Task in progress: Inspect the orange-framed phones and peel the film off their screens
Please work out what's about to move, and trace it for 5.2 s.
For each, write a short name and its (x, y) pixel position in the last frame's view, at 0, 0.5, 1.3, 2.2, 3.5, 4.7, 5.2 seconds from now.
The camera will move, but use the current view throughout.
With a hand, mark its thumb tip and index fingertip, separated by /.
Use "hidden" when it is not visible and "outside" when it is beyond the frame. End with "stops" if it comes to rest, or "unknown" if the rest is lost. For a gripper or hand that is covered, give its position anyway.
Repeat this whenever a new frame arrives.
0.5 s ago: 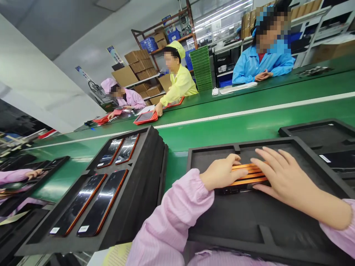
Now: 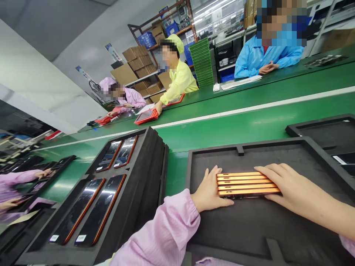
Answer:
stack of orange-framed phones: (247, 184) (267, 183) (267, 207) (272, 216) (237, 212) (237, 215) (238, 212)
left hand: (234, 208)/(226, 173) (267, 198)/(244, 150) (280, 254)/(239, 169) outside/(244, 182) (215, 160)/(218, 158) (231, 166)/(234, 167) unknown

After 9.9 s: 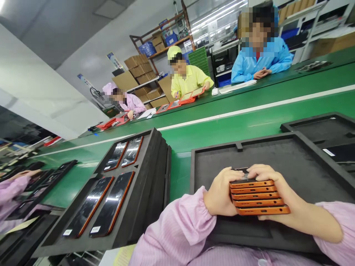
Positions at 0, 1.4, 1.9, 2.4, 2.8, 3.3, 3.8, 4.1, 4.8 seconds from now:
stack of orange-framed phones: (256, 195) hidden hidden (236, 185) (240, 190) (241, 190) (242, 189) (241, 191) (243, 197)

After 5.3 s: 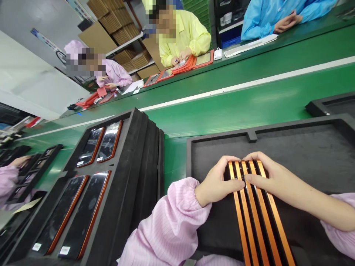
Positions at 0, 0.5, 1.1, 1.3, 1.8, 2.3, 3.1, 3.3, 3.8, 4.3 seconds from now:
stack of orange-framed phones: (258, 212) (258, 211) (257, 212) (258, 213) (260, 213) (260, 216) (268, 215) (268, 222) (259, 197) (273, 215)
left hand: (247, 185)/(238, 163) (248, 186)/(239, 163) (247, 188)/(238, 162) (246, 203)/(242, 160) (246, 205)/(242, 157) (252, 199)/(241, 156) (260, 206)/(238, 146) (249, 206)/(243, 149) (243, 203)/(239, 157) (269, 263)/(243, 237)
right hand: (245, 173)/(243, 165) (245, 177)/(243, 165) (245, 179)/(243, 163) (255, 192)/(240, 159) (261, 196)/(240, 158) (254, 192)/(241, 158) (249, 189)/(249, 149) (262, 188)/(247, 157) (263, 186)/(239, 159) (239, 168)/(240, 162)

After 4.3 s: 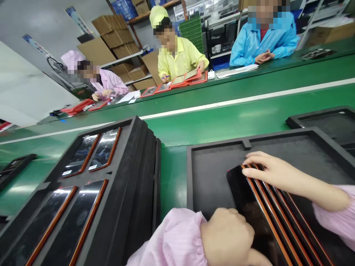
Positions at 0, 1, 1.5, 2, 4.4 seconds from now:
stack of orange-framed phones: (272, 216) (314, 234) (289, 203) (274, 202) (275, 205)
orange-framed phone: hidden (298, 218) (288, 201) (273, 198) (287, 141)
left hand: outside/(246, 245) (308, 224)/(287, 189) (304, 226)/(276, 190) (274, 198)/(262, 181) (267, 175)/(255, 172)
right hand: (239, 172)/(237, 168) (315, 164)/(291, 158) (280, 160)/(274, 169) (316, 255)/(289, 256) (297, 216)/(277, 208)

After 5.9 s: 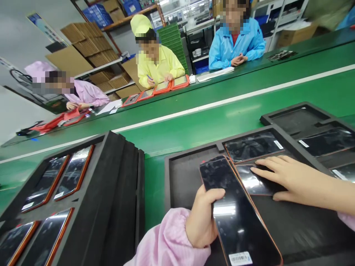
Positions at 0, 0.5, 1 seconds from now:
stack of orange-framed phones: (237, 213) (247, 214) (236, 203)
orange-framed phone: (263, 180) (273, 166) (273, 166)
left hand: (229, 190)/(223, 182) (254, 219)/(240, 185) (237, 189)/(228, 176)
right hand: (270, 182)/(251, 169) (228, 169)/(224, 172) (257, 212)/(242, 231)

